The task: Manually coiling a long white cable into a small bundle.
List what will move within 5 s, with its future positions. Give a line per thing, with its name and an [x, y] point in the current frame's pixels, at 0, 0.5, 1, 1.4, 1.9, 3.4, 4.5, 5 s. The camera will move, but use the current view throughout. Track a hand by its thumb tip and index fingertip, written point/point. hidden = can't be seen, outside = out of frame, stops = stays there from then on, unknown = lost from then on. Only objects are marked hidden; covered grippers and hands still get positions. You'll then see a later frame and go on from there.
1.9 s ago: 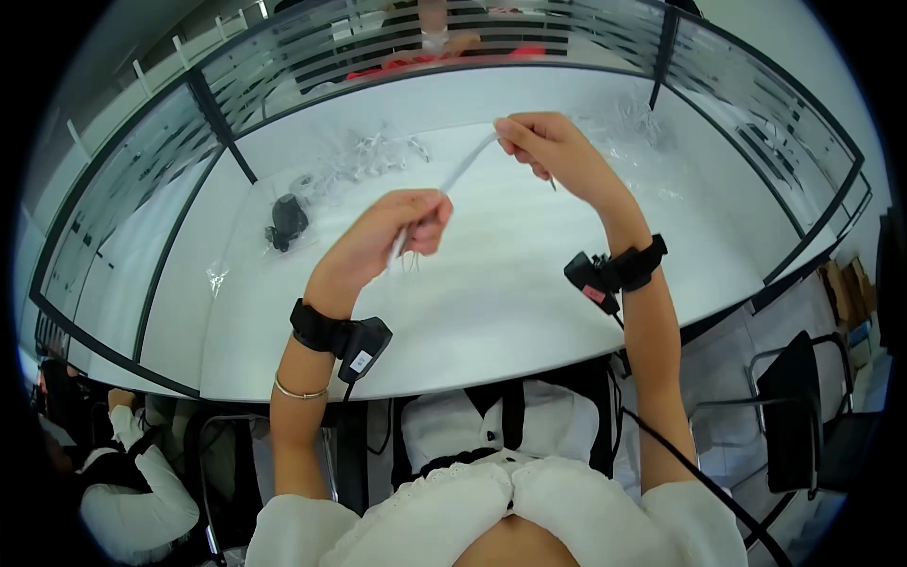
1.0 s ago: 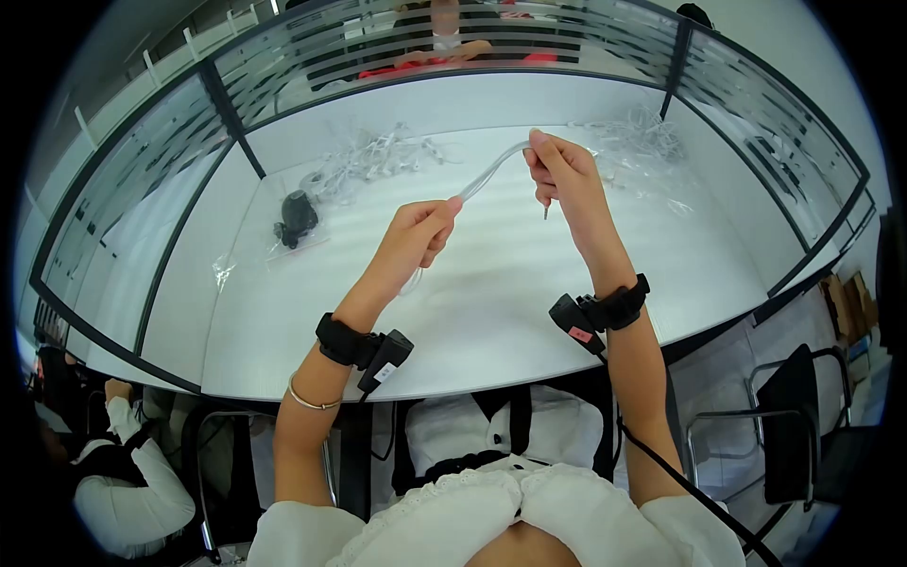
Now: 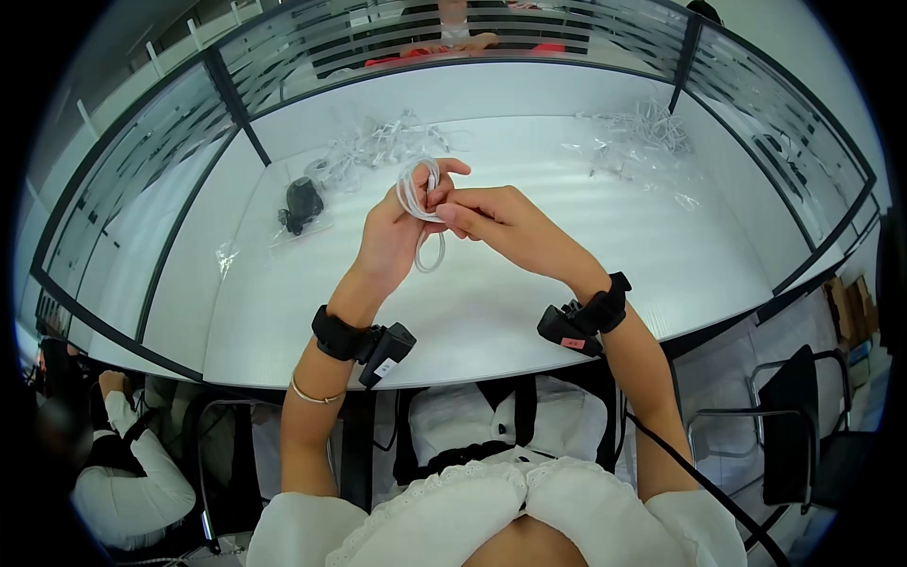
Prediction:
white earphone cable: [419, 194] [417, 188] [404, 188] [459, 222] [462, 206] [412, 173] [445, 184] [437, 196]
left hand: [421, 173]/[463, 170] [426, 171]/[440, 199] [409, 175]/[427, 181] [465, 224]/[469, 190] [472, 209]/[477, 223] [418, 169]/[424, 193] [436, 175]/[442, 208] [429, 173]/[443, 206]
right hand: [448, 212]/[460, 231] [445, 226]/[461, 243] [444, 214]/[453, 245] [481, 183]/[476, 172] [484, 172]/[477, 152] [435, 199]/[422, 163] [451, 187]/[454, 183] [445, 201]/[448, 189]

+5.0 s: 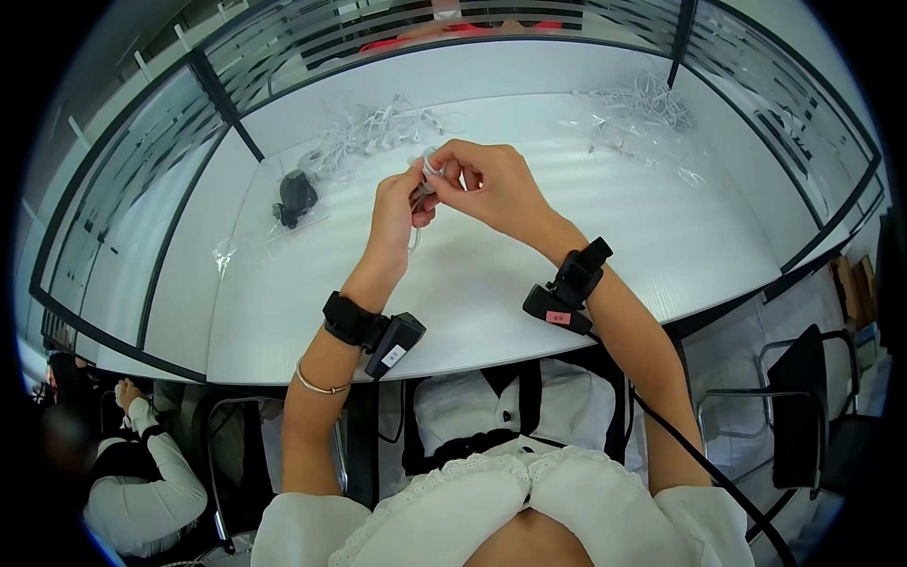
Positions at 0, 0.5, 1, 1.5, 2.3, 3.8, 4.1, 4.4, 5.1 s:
white earphone cable: [427, 179] [446, 167] [442, 170] [453, 168] [474, 156] [502, 149] [470, 149] [439, 177] [464, 202]
left hand: [418, 156]/[433, 189] [429, 165]/[433, 189] [429, 163]/[436, 170] [438, 166]/[458, 174] [463, 165]/[482, 185] [465, 179]/[465, 207] [464, 174]/[489, 183] [411, 151]/[447, 139] [465, 175]/[497, 197]
right hand: [434, 183]/[436, 171] [447, 180]/[459, 176] [452, 187]/[466, 180] [464, 157]/[475, 161] [490, 114]/[507, 127] [543, 92]/[549, 105] [482, 128]/[488, 128] [450, 192]/[454, 171] [462, 174]/[467, 175]

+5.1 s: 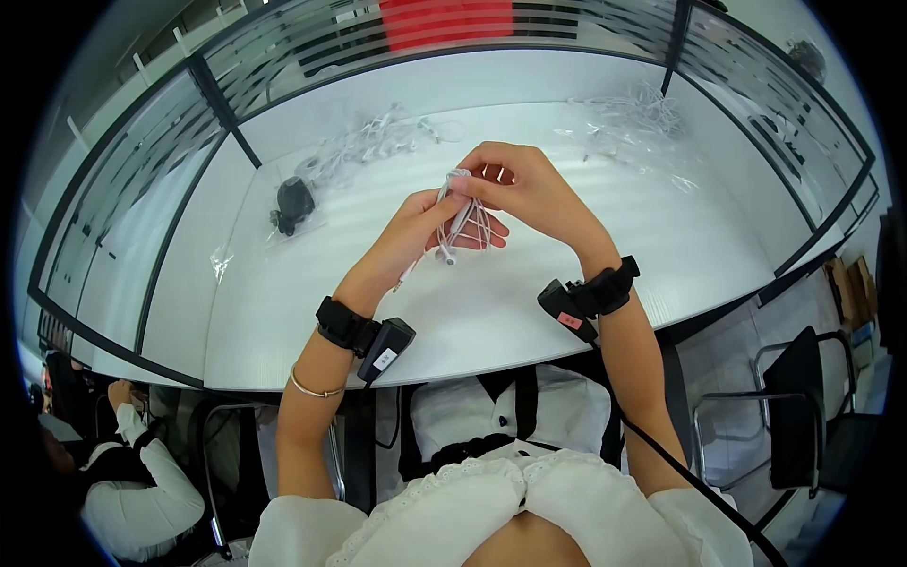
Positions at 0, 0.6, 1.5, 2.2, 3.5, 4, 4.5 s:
white earphone cable: [461, 210] [452, 176] [453, 168] [451, 160] hidden hidden hidden
clear plastic bag: [629, 150] [629, 150] [629, 150] [629, 150] [629, 150] [620, 139] [608, 140]
left hand: [462, 184]/[492, 206] [455, 184]/[458, 200] [428, 166]/[428, 199] [454, 169]/[454, 185] [326, 118]/[332, 109] [434, 193]/[451, 166] [440, 208]/[448, 191]
right hand: [459, 182]/[464, 183] [463, 178]/[470, 188] [479, 172]/[498, 197] [474, 158]/[479, 183] [521, 125]/[506, 122] [619, 154]/[638, 124] [617, 151]/[616, 124]

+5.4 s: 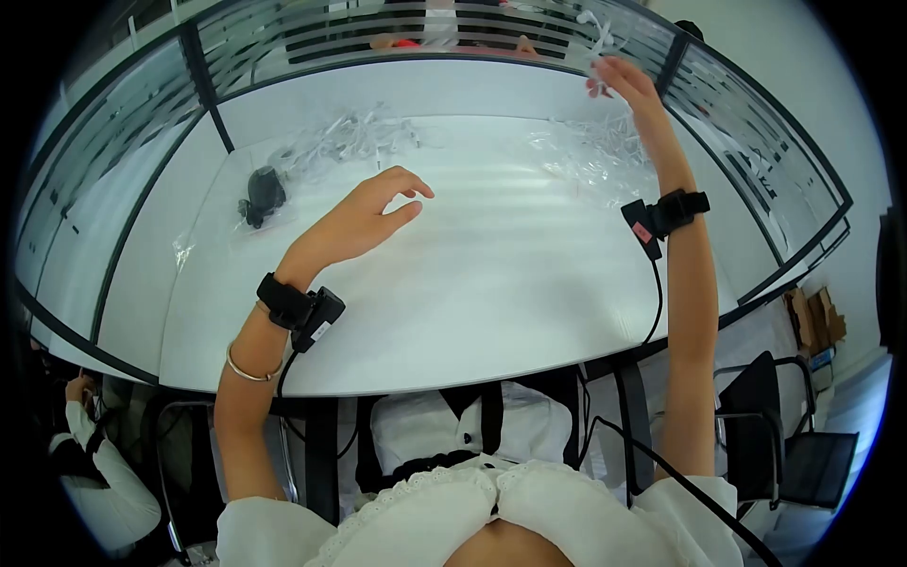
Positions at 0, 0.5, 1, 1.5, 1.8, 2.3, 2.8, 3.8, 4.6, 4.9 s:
knotted white earphone cable: [602, 47] [435, 184] hidden hidden hidden hidden hidden hidden hidden hidden
tangled bunch of white earphone cables: [621, 135] [621, 135] [621, 135] [621, 135] [621, 135] [617, 135] [682, 61] [437, 209] stops
clear plastic bag: [588, 164] [588, 164] [588, 164] [588, 164] [588, 164] [588, 164] [588, 164] [588, 164] [527, 169] [535, 169]
left hand: [419, 208]/[428, 200] [433, 182]/[443, 178] [307, 105]/[305, 90] [386, 126]/[396, 122] [420, 166]/[430, 161] [380, 166]/[391, 171] [388, 199]/[397, 204] [377, 194]/[388, 192] [379, 194]/[386, 193] [384, 189]/[392, 191]
right hand: [601, 70]/[589, 68] [442, 191]/[438, 178] [526, 180]/[514, 161] [640, 152]/[645, 137] [618, 158]/[639, 119] [620, 137]/[625, 128] [696, 63]/[693, 67] [560, 142]/[537, 151] [587, 179]/[583, 163] [620, 147]/[634, 135]

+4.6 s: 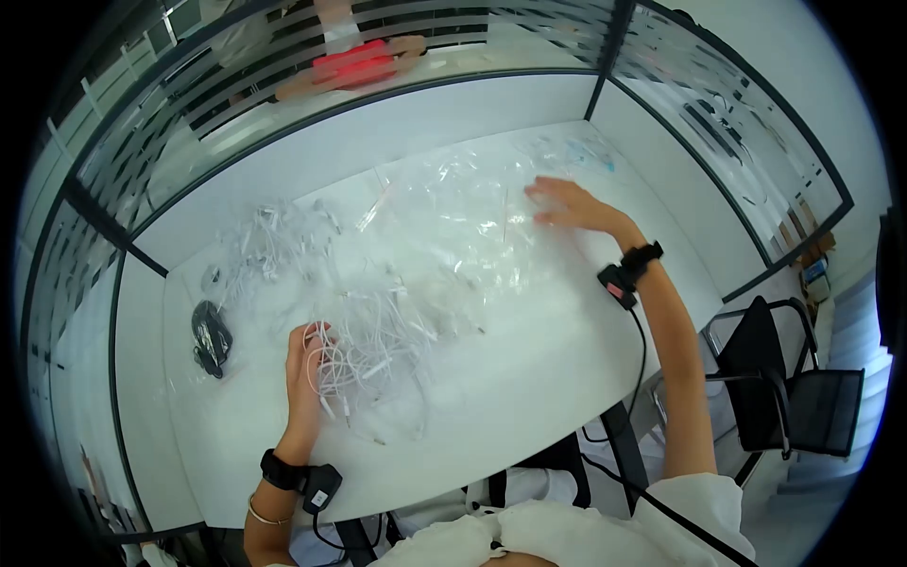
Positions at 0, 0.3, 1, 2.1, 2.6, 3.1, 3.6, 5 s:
tangled bunch of white earphone cables: [373, 347] [373, 347] [373, 347] [373, 347] [373, 347] [443, 302] [398, 358] [403, 358]
clear plastic bag: [468, 227] [477, 223] [477, 223] [495, 203] [519, 205] stops
left hand: [315, 340]/[323, 326] [318, 336]/[327, 328] [321, 337]/[327, 326] [326, 343]/[335, 336] [329, 343]/[335, 333] [313, 344]/[321, 333] [354, 376]/[341, 334] [250, 342]/[241, 322]
right hand: [539, 217]/[532, 192] [570, 148]/[584, 127] [567, 107]/[569, 107] [500, 202]/[497, 175] [426, 330]/[410, 283] [490, 235]/[488, 234] [430, 338]/[404, 319] [584, 180]/[573, 177]

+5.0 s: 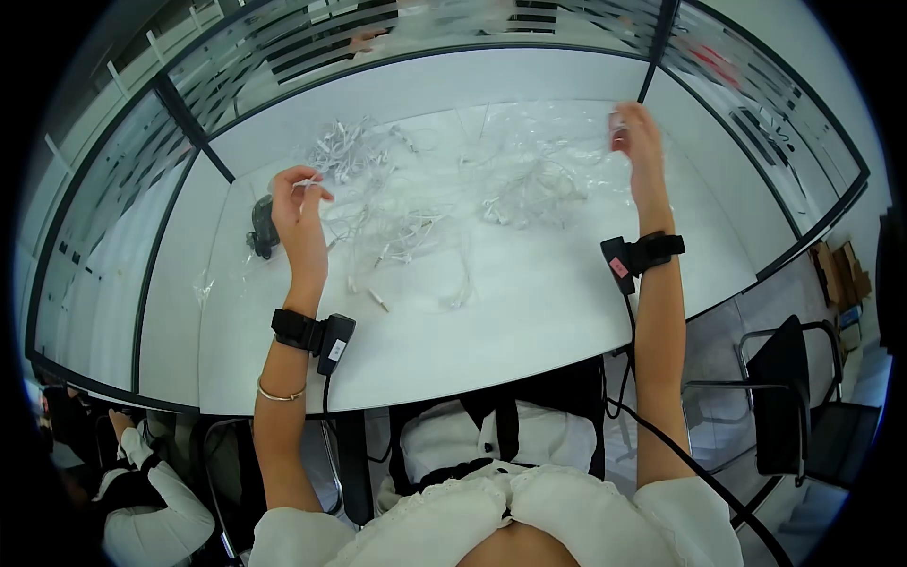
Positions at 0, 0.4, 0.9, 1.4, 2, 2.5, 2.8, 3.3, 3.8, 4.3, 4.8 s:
tangled bunch of white earphone cables: [456, 220] [438, 221] [443, 218] [435, 225] [450, 215] [434, 205] [466, 142] [406, 190] [402, 187] [426, 179] [424, 189]
left hand: [318, 194]/[316, 175] [422, 235]/[422, 201] [434, 244]/[429, 236] [310, 191]/[315, 186] [451, 236]/[446, 229] [347, 115]/[372, 122] [380, 17]/[402, 34] [300, 60]/[318, 70] [363, 68]/[372, 34] [400, 94]/[380, 20] [401, 113]/[383, 20]
right hand: [622, 109]/[614, 110] [459, 237]/[459, 232] [456, 242]/[447, 227] [484, 211]/[479, 190] [486, 153]/[497, 152] [461, 171]/[455, 182] [466, 30]/[458, 46] [441, 104]/[431, 113] [398, 129]/[412, 131] [433, 63]/[438, 74] [502, 12]/[484, 31]

